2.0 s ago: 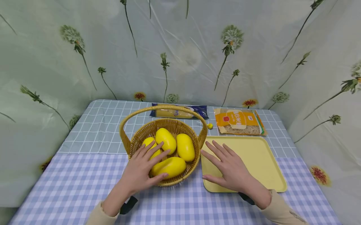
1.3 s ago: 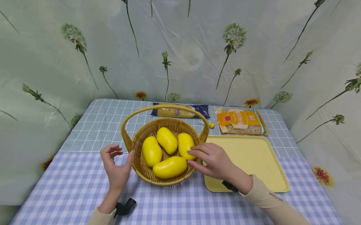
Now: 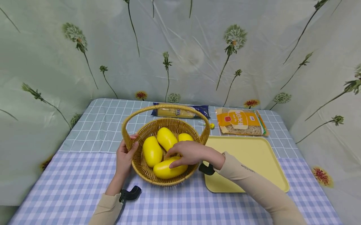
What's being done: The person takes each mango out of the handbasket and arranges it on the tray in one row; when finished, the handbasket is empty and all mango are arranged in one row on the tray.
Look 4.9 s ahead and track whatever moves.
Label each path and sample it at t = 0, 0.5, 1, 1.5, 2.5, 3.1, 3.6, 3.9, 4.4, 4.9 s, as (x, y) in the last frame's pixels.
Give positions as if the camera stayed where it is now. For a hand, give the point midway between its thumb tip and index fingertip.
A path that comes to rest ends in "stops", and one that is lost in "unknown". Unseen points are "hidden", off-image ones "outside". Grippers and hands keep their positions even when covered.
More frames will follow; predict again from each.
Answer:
yellow mango: (170, 168) (170, 168) (170, 168) (170, 167) (170, 163) (171, 158) (175, 150) (178, 149) (192, 152) (213, 151)
right hand: (166, 164) (164, 168) (164, 169) (164, 170) (163, 164) (163, 158) (168, 149) (173, 147) (190, 152) (213, 148)

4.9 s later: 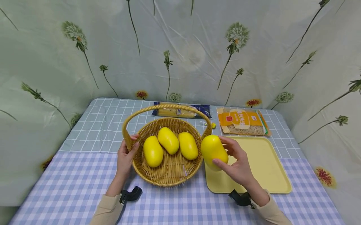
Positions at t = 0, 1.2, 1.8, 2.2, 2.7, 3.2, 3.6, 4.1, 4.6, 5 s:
yellow mango: hidden (222, 155) (219, 159) (217, 160) (217, 161) (218, 160) (218, 160) (219, 158) (221, 155) (221, 155)
right hand: (215, 149) (222, 149) (218, 152) (217, 153) (217, 153) (218, 152) (220, 151) (223, 151) (226, 151) (229, 149)

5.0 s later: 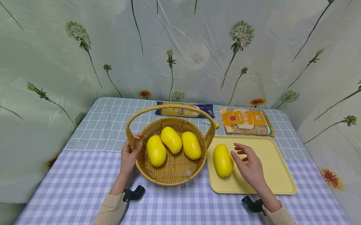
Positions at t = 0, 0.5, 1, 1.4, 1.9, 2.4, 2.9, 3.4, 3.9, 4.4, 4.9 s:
right hand: (232, 149) (214, 152) (188, 150) (173, 139) (165, 133) (163, 133) (162, 134) (161, 135) (161, 135) (161, 135) (161, 132)

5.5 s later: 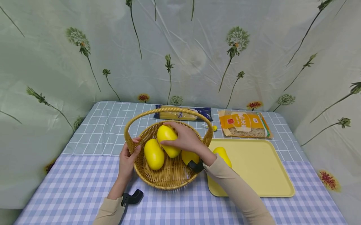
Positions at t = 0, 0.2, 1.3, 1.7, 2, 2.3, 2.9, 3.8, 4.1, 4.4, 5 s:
yellow mango: (169, 141) (169, 141) (181, 148) (193, 151) (204, 152) (213, 153) (231, 149) (242, 149) (242, 150) (243, 153) (242, 155)
right hand: (160, 133) (160, 133) (175, 144) (190, 148) (203, 149) (213, 150) (234, 143) (243, 142) (243, 143) (243, 145) (242, 147)

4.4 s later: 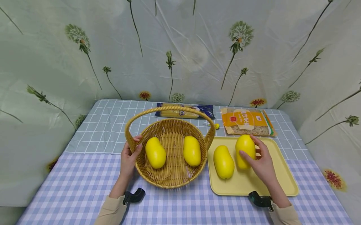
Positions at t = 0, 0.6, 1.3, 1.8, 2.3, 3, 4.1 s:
yellow mango: (245, 152) (244, 154) (244, 156) (242, 157) stops
right hand: (246, 144) (245, 146) (244, 147) (242, 149) (241, 149) (243, 149) (231, 151)

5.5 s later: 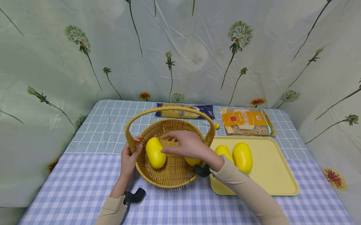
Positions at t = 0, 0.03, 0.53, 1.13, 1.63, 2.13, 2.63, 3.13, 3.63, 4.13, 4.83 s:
yellow mango: (156, 153) (156, 153) (156, 153) (156, 153) (157, 154) (160, 155) (161, 155) (162, 152) (163, 150) (164, 151) (173, 151)
right hand: (160, 146) (159, 146) (152, 146) (147, 147) (148, 149) (151, 149) (152, 150) (153, 148) (155, 145) (158, 147) (170, 150)

